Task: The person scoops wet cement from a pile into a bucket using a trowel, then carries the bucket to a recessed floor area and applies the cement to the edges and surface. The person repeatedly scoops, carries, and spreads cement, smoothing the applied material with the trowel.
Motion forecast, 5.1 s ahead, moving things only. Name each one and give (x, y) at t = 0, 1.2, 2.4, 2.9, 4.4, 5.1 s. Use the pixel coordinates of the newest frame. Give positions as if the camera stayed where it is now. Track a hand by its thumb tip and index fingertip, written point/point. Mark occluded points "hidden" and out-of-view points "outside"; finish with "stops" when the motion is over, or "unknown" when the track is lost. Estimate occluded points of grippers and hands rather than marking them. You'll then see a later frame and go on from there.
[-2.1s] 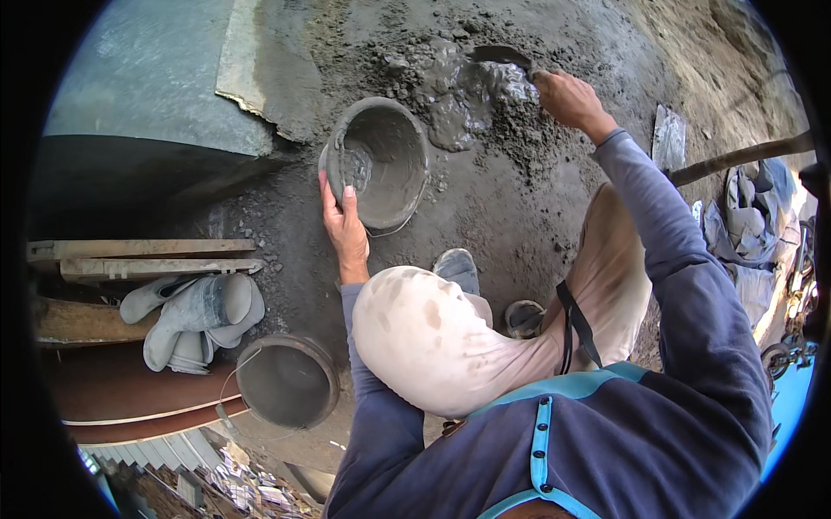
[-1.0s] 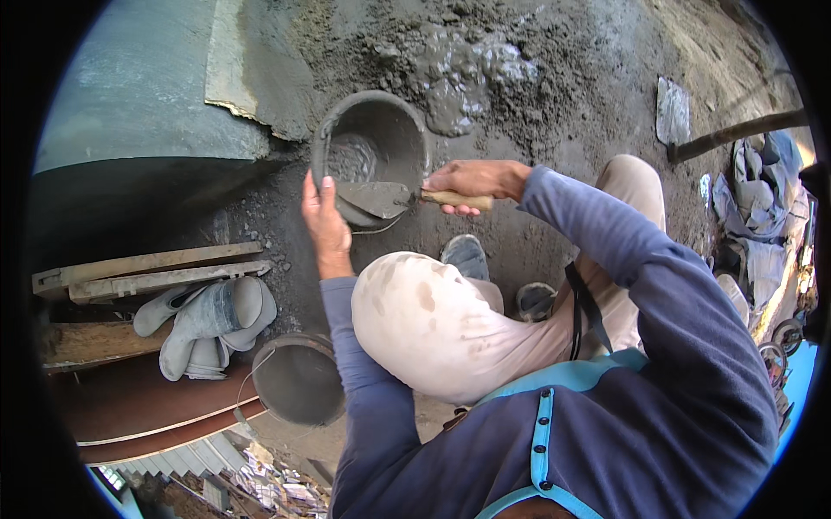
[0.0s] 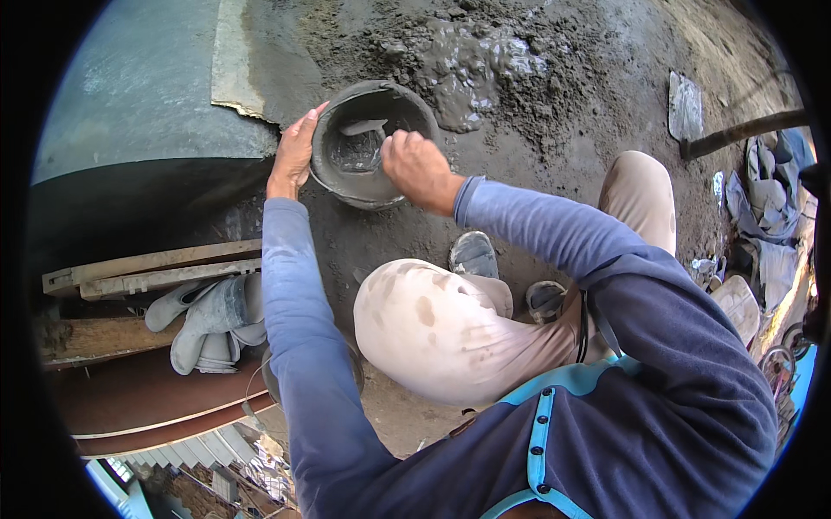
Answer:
cement-coated pale bucket: (373, 144) (378, 156) (378, 160) (378, 153) (383, 145) (392, 135)
large wooden-handled trowel: (370, 130) (383, 156) (398, 161) (391, 135) (386, 163) (406, 151)
left hand: (317, 108)/(335, 105) (339, 103)/(354, 104) (343, 105)/(358, 103) (340, 97)/(358, 99) (331, 102)/(349, 101) (340, 91)/(357, 92)
right hand: (400, 162)/(403, 151) (432, 174)/(424, 161) (437, 166)/(421, 156) (439, 160)/(424, 141) (416, 181)/(407, 163) (435, 168)/(425, 154)

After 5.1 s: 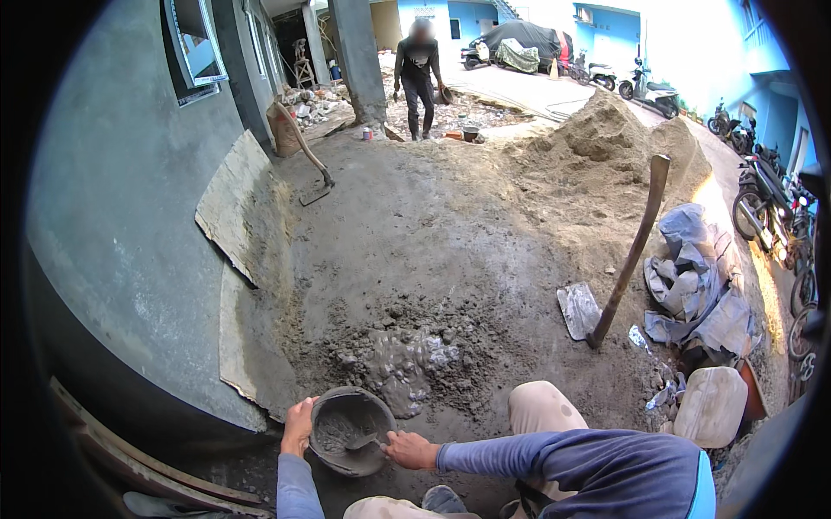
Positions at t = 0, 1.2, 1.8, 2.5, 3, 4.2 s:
cement-coated pale bucket: (352, 431) (367, 436) (342, 435) (347, 437) (352, 442) (312, 493)
large wooden-handled trowel: (365, 442) (376, 438) (383, 429) (379, 416) (369, 460) (433, 343)
left hand: (309, 397)/(321, 398) (333, 417)/(335, 412) (291, 432)/(301, 428) (305, 437)/(310, 433) (314, 446)/(313, 439) outside
right hand: (389, 452)/(380, 443) (402, 447)/(403, 444) (416, 420)/(409, 427) (421, 425)/(410, 416) (399, 464)/(392, 457) (448, 368)/(458, 363)

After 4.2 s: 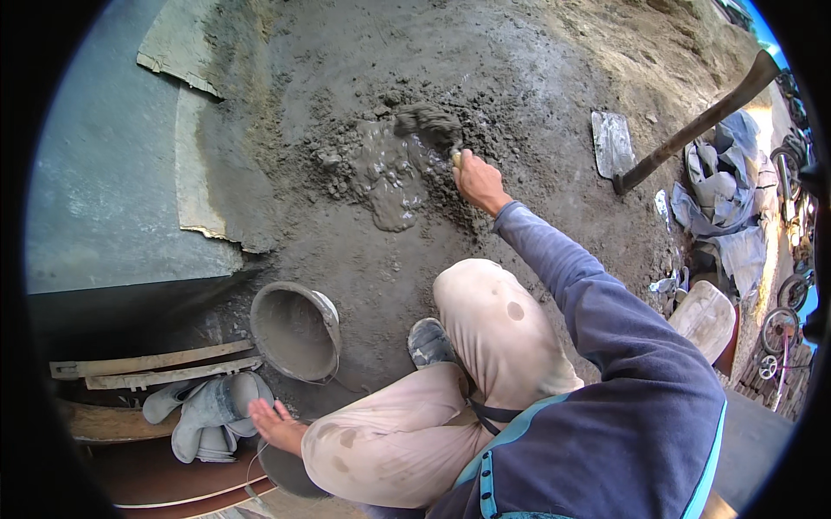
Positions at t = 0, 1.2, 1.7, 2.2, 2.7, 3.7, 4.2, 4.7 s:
large wooden-handled trowel: (439, 134) (474, 137) (422, 119) (520, 144) (487, 170) (414, 185) (453, 240) (456, 150)
left hand: (248, 415)/(248, 403) (273, 417)/(275, 399) (288, 415)/(289, 395) (294, 435)/(291, 417) (293, 421)/(293, 408) (321, 468)/(315, 452) (315, 470)/(312, 453) (316, 461)/(311, 445)
right hand: (455, 167)/(467, 162) (474, 169)/(480, 175) (441, 146)/(449, 138) (513, 196)/(524, 189) (460, 208)/(474, 202) (447, 179)/(454, 188) (488, 233)/(496, 235) (494, 155)/(501, 166)

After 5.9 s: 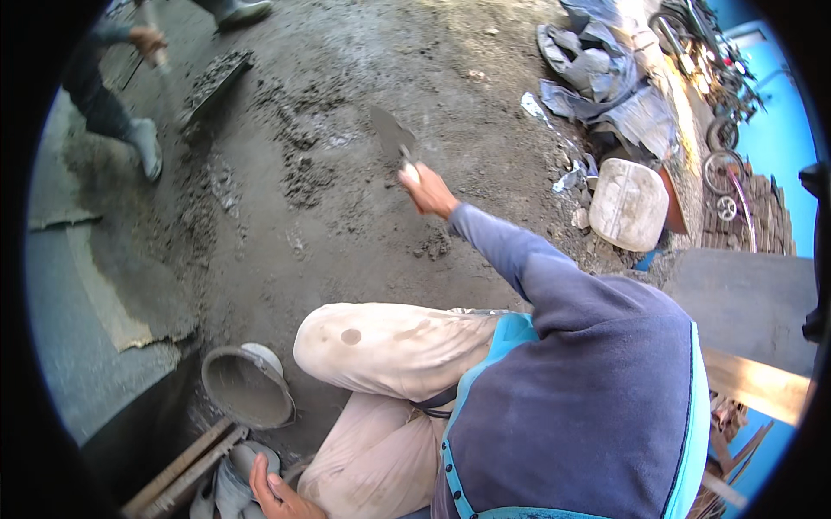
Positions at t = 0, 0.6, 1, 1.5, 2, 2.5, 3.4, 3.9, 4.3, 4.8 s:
cement-coated pale bucket: (249, 385) (249, 385) (249, 385) (249, 385) (249, 385) (249, 385) (249, 385) (249, 385) (249, 385) (250, 418)
large wooden-handled trowel: (396, 143) (512, 150) (461, 101) (425, 72) (477, 176) (478, 209) (390, 164) (341, 183) (361, 298) (332, 334)
left hand: (269, 475)/(264, 460) (263, 436)/(257, 420) (270, 439)/(265, 424) (282, 453)/(278, 444) (273, 440)/(269, 429) (271, 426)/(265, 415) (279, 452)/(276, 443) (287, 482)/(285, 468) (258, 428)/(274, 433) (250, 442)/(255, 439)
right hand: (403, 176)/(414, 179) (496, 173)/(497, 178) (441, 104)/(438, 113) (407, 76)/(401, 85) (462, 200)/(460, 207) (464, 213)/(458, 222) (426, 164)/(441, 165) (374, 182)/(393, 178) (376, 287)/(379, 272) (363, 323)/(365, 309)

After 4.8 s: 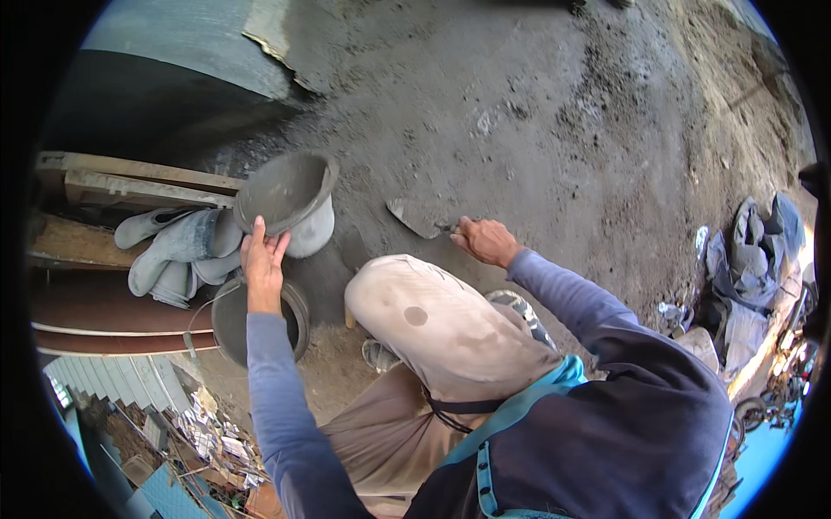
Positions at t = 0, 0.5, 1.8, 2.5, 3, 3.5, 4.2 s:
cement-coated pale bucket: (288, 201) (218, 278) (228, 355) (232, 352) (228, 356) (235, 356) (229, 356)
large wooden-handled trowel: (426, 218) (401, 192) (359, 288) (367, 251) (336, 284) (307, 229) (329, 168)
left hand: (259, 219)/(263, 221) (191, 332)/(196, 316) (211, 422)/(214, 404) (211, 409)/(216, 393) (211, 416)/(215, 401) (217, 419)/(219, 407) (218, 414)/(219, 405)
right hand: (460, 238)/(471, 230) (434, 211)/(446, 204) (407, 288)/(402, 276) (394, 251)/(406, 243) (359, 281)/(369, 272) (325, 239)/(341, 231) (345, 187)/(364, 179)

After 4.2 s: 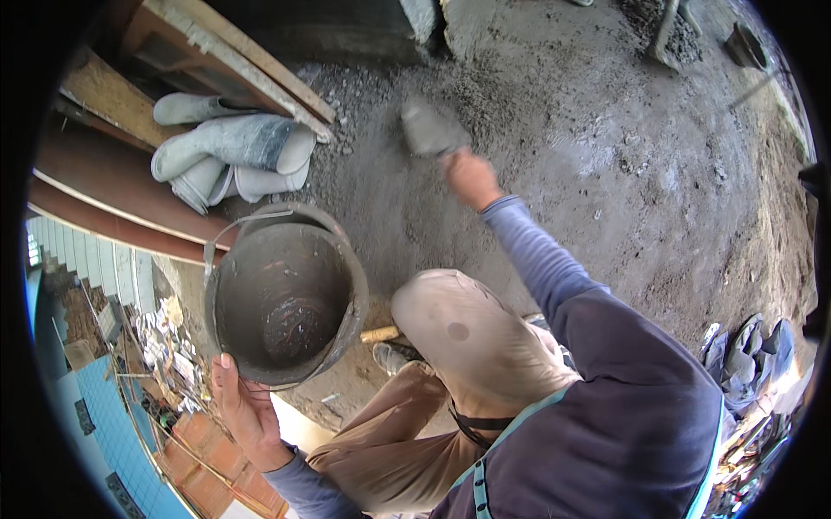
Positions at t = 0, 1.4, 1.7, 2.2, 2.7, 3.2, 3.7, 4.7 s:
cement-coated pale bucket: (286, 298) (315, 272) (314, 271) (313, 285) (339, 272) (348, 263) (351, 247) (349, 237)
large wooden-handled trowel: (432, 132) (533, 151) (539, 148) (551, 142) (501, 96) (594, 78) (615, 149) (722, 157)
left hand: (224, 359)/(227, 347) (241, 313)/(246, 301) (239, 319)/(243, 305) (244, 328)/(247, 320) (268, 319)/(268, 307) (273, 304)/(272, 298) (270, 293)/(273, 280) (265, 281)/(271, 265)
right hand: (444, 158)/(462, 159) (556, 186)/(565, 191) (460, 269)/(471, 262) (581, 157)/(583, 166) (531, 106)/(541, 108) (600, 94)/(610, 100) (645, 173)/(653, 180) (718, 177)/(718, 185)

